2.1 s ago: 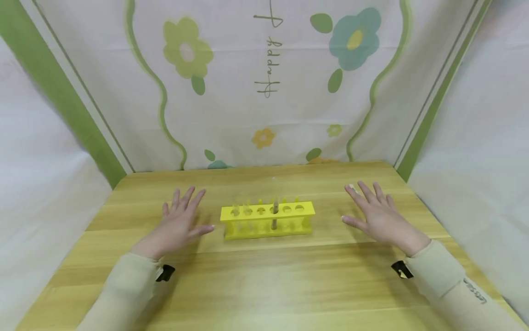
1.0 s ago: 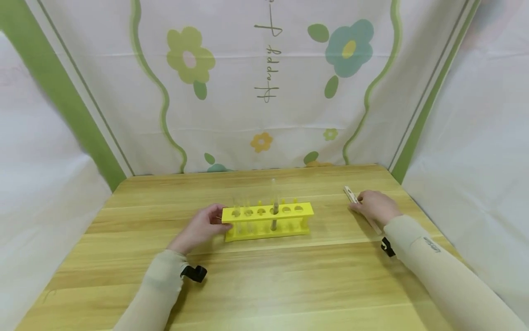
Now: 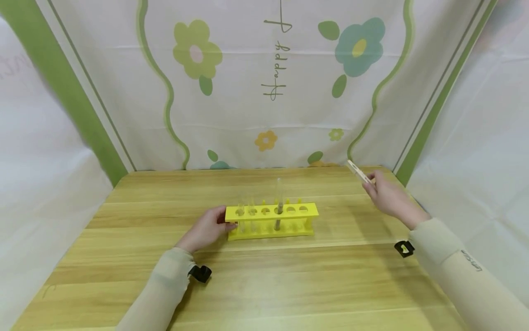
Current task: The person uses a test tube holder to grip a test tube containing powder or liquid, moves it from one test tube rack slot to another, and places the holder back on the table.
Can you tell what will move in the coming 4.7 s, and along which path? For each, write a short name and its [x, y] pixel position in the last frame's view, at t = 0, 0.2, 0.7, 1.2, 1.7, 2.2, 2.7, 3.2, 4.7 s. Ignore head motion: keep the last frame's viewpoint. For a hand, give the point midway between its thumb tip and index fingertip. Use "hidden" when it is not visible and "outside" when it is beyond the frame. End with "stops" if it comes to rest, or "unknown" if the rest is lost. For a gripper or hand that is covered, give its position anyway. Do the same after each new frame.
wooden test tube holder: [362, 176] [358, 167] [326, 183] [312, 188] [300, 185] [294, 186] [292, 187] [292, 191] [281, 211]
right hand: [367, 182] [362, 173] [335, 190] [322, 190] [309, 185] [304, 187] [303, 188] [302, 192] [295, 208]

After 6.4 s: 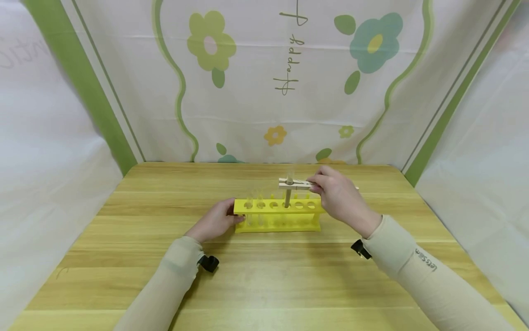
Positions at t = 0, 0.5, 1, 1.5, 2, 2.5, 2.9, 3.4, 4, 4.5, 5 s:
wooden test tube holder: [303, 185] [306, 177] [314, 164] [326, 160] [332, 162] [334, 169] [333, 173] [332, 178] [329, 183] [328, 186] [326, 191]
test tube with brown powder: [289, 188] [292, 179] [299, 166] [311, 161] [318, 163] [321, 169] [321, 173] [320, 178] [318, 183] [316, 187] [315, 192]
right hand: [310, 186] [314, 178] [324, 165] [336, 161] [343, 166] [345, 171] [344, 176] [342, 180] [339, 185] [338, 189] [335, 194]

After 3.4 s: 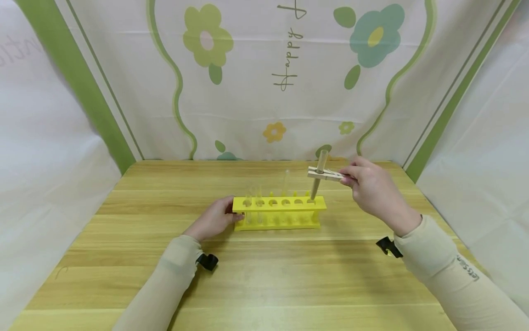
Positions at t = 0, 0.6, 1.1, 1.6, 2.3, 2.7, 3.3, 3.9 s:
wooden test tube holder: [331, 176] [329, 180] [328, 183] [326, 188] [324, 195] [323, 197] stops
test tube with brown powder: [319, 176] [317, 180] [315, 184] [314, 189] [312, 196] [312, 198] stops
right hand: [342, 177] [339, 183] [338, 186] [335, 191] [333, 198] [333, 201] stops

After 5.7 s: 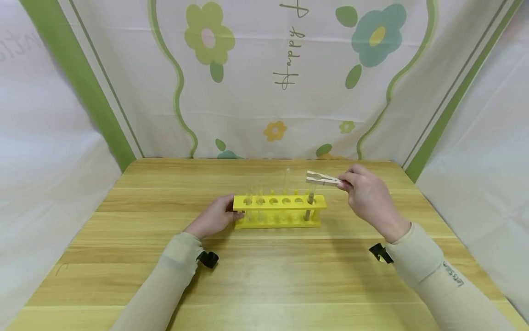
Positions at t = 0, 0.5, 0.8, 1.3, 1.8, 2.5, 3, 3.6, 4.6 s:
wooden test tube holder: [330, 180] [341, 167] [355, 162] [372, 162] [380, 174] [377, 188] [374, 190] stops
right hand: [340, 183] [353, 171] [365, 166] [378, 169] [386, 183] [385, 202] [382, 203] stops

